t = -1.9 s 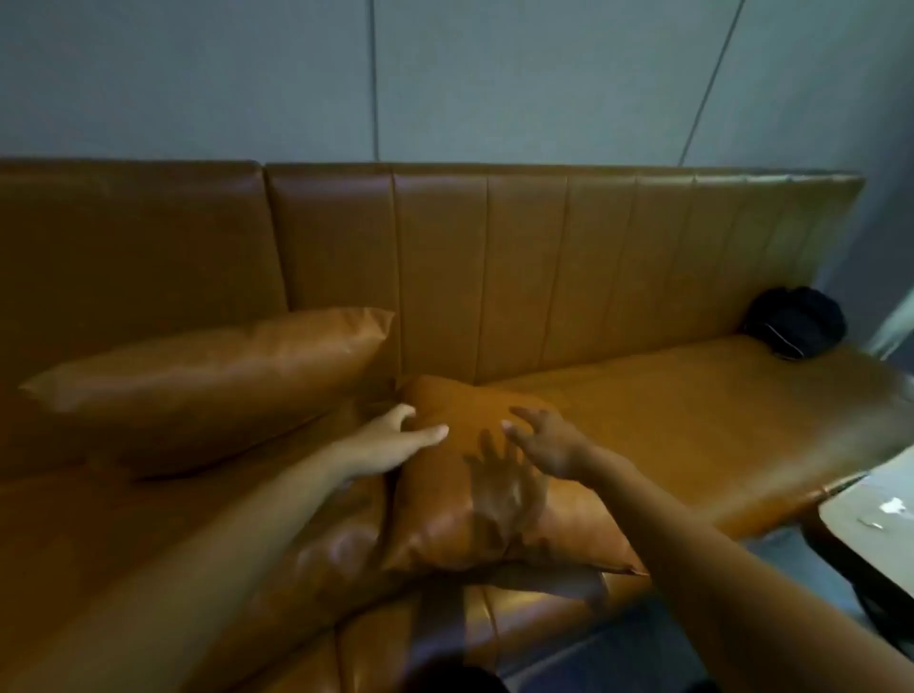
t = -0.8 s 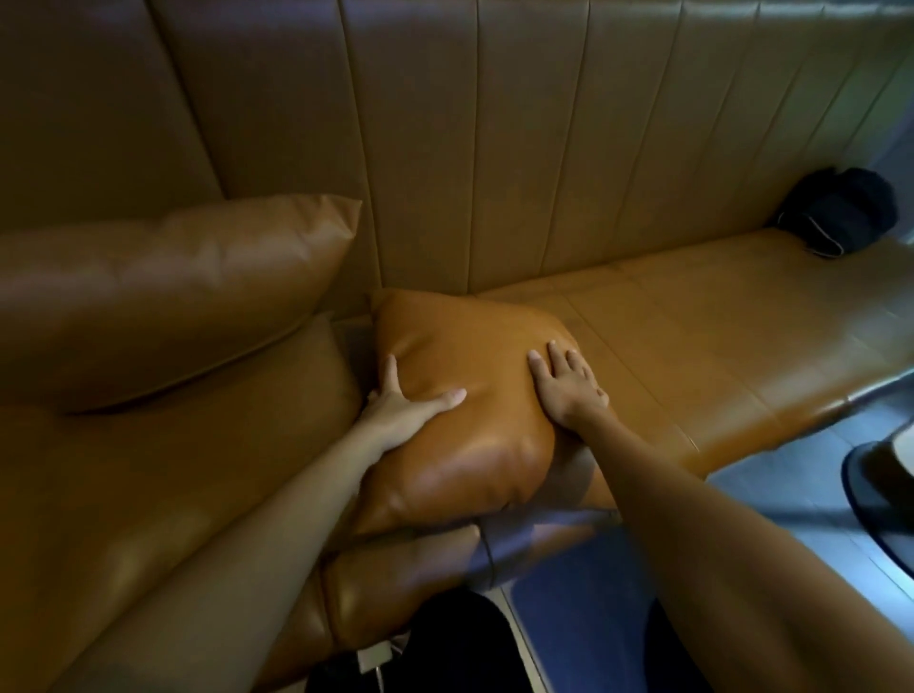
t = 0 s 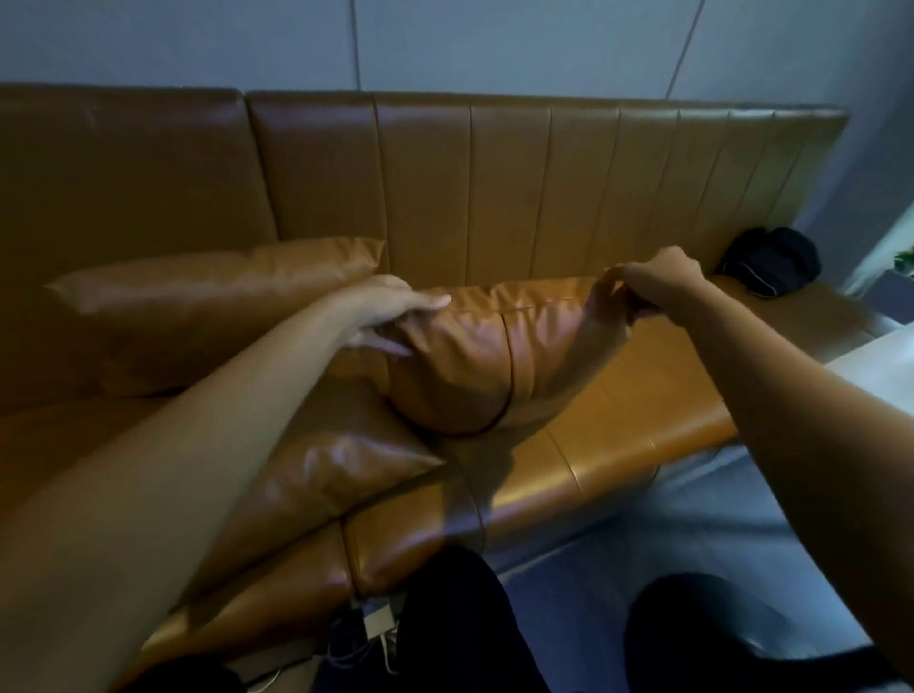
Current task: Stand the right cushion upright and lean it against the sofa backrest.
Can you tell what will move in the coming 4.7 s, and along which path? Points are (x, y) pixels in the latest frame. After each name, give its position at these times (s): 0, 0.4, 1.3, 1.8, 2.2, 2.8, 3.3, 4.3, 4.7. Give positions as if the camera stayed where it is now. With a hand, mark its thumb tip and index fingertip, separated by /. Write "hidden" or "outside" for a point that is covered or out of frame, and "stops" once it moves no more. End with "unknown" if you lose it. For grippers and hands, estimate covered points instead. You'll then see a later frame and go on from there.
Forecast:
tan leather cushion with dark seam: (497, 351) (494, 336) (478, 330) (454, 309) (457, 296) (462, 293) (463, 285) (466, 281) (471, 283)
left hand: (449, 303)/(429, 307) (428, 298)/(407, 285) (441, 371)/(408, 330) (420, 345)/(385, 311) (428, 344)/(411, 328) (430, 341)/(387, 326) (420, 362)/(383, 337) (421, 361)/(376, 327) (408, 372)/(368, 325)
right hand: (610, 266)/(630, 288) (532, 300)/(589, 323) (523, 343)/(557, 363) (471, 326)/(519, 327) (468, 319)/(517, 309) (468, 320)/(513, 319) (436, 358)/(498, 327) (436, 357)/(500, 332) (368, 395)/(396, 374)

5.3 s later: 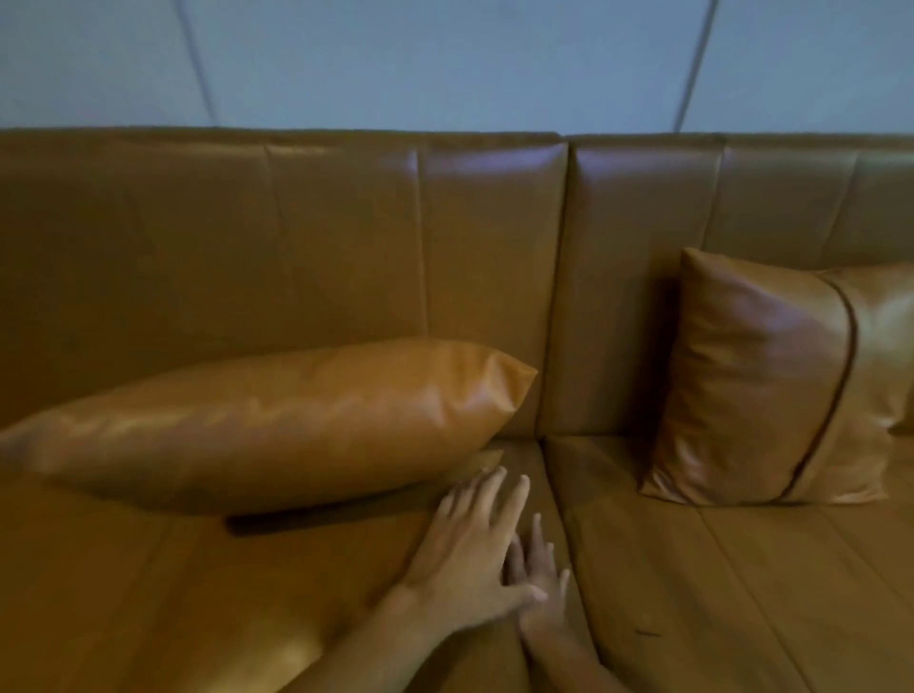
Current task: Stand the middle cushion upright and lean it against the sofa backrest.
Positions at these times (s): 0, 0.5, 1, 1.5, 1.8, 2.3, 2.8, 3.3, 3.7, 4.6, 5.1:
tan leather cushion with center band: (271, 429) (271, 429) (281, 435) (328, 382) (441, 195) hidden hidden outside outside (673, 673) (800, 457)
left hand: (551, 582)/(525, 465) (241, 456)/(209, 325) (343, 483)/(331, 355) (338, 355)/(324, 313) (333, 163)/(259, 110) unknown
right hand: (492, 667)/(507, 627) (441, 294)/(471, 277) (422, 416)/(441, 362) (533, 374)/(564, 310) (674, 274)/(667, 294) outside outside outside outside (848, 545)/(767, 536) outside

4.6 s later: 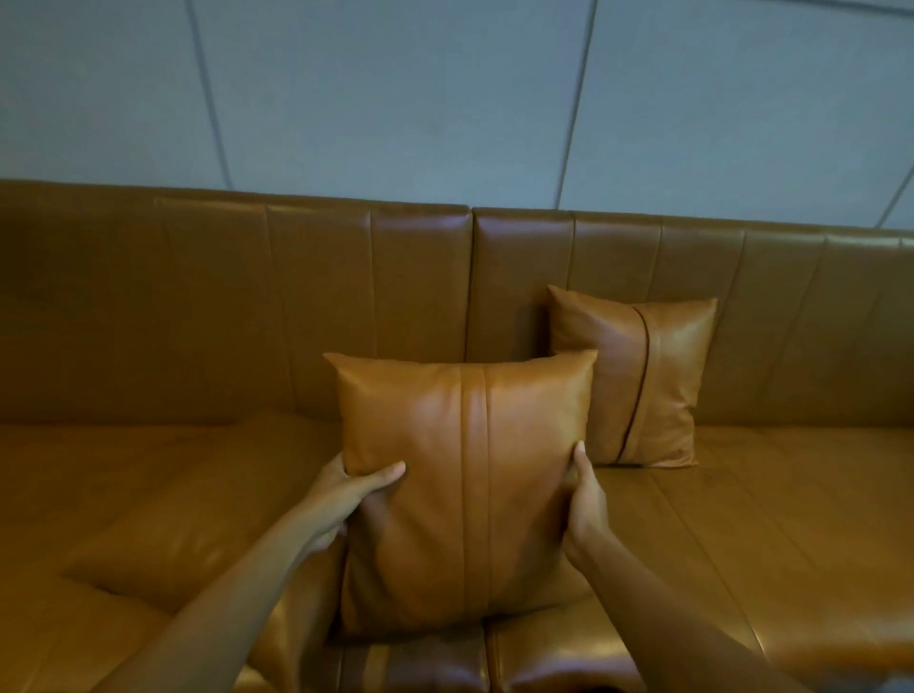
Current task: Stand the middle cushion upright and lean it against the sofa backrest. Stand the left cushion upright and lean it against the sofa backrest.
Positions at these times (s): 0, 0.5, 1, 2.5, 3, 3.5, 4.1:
tan leather cushion with center band: (464, 493) (569, 406) (473, 379) (463, 369) (459, 360) stops
darker brown leather cushion: (221, 529) (221, 529) (221, 529) (221, 529) (221, 529) (221, 529) (240, 540)
left hand: (408, 458)/(390, 440) (512, 387)/(492, 367) (425, 381)/(410, 369) (419, 358)/(384, 353) (353, 392)/(320, 367) (189, 451)/(153, 422) (228, 517)/(209, 471)
right hand: (576, 445)/(553, 453) (673, 405)/(663, 406) (555, 365)/(545, 369) (528, 354)/(539, 362) (479, 400)/(503, 407) (343, 428)/(362, 432) (305, 480)/(367, 485)

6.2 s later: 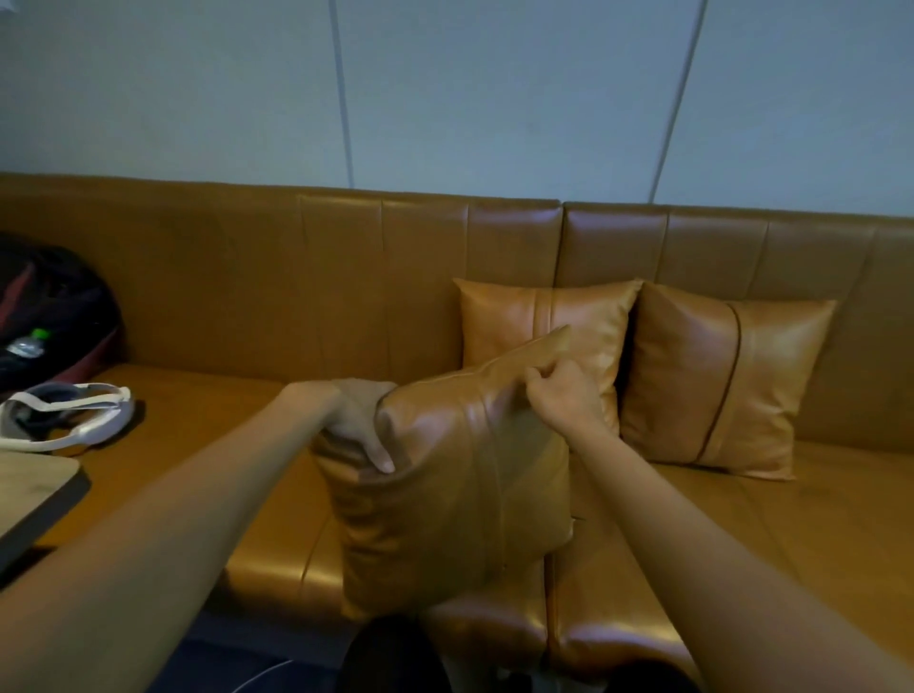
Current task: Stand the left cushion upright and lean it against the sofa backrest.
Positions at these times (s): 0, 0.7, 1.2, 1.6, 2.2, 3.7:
darker brown leather cushion: hidden (457, 486) (465, 481) (470, 468) (406, 389) (389, 334)

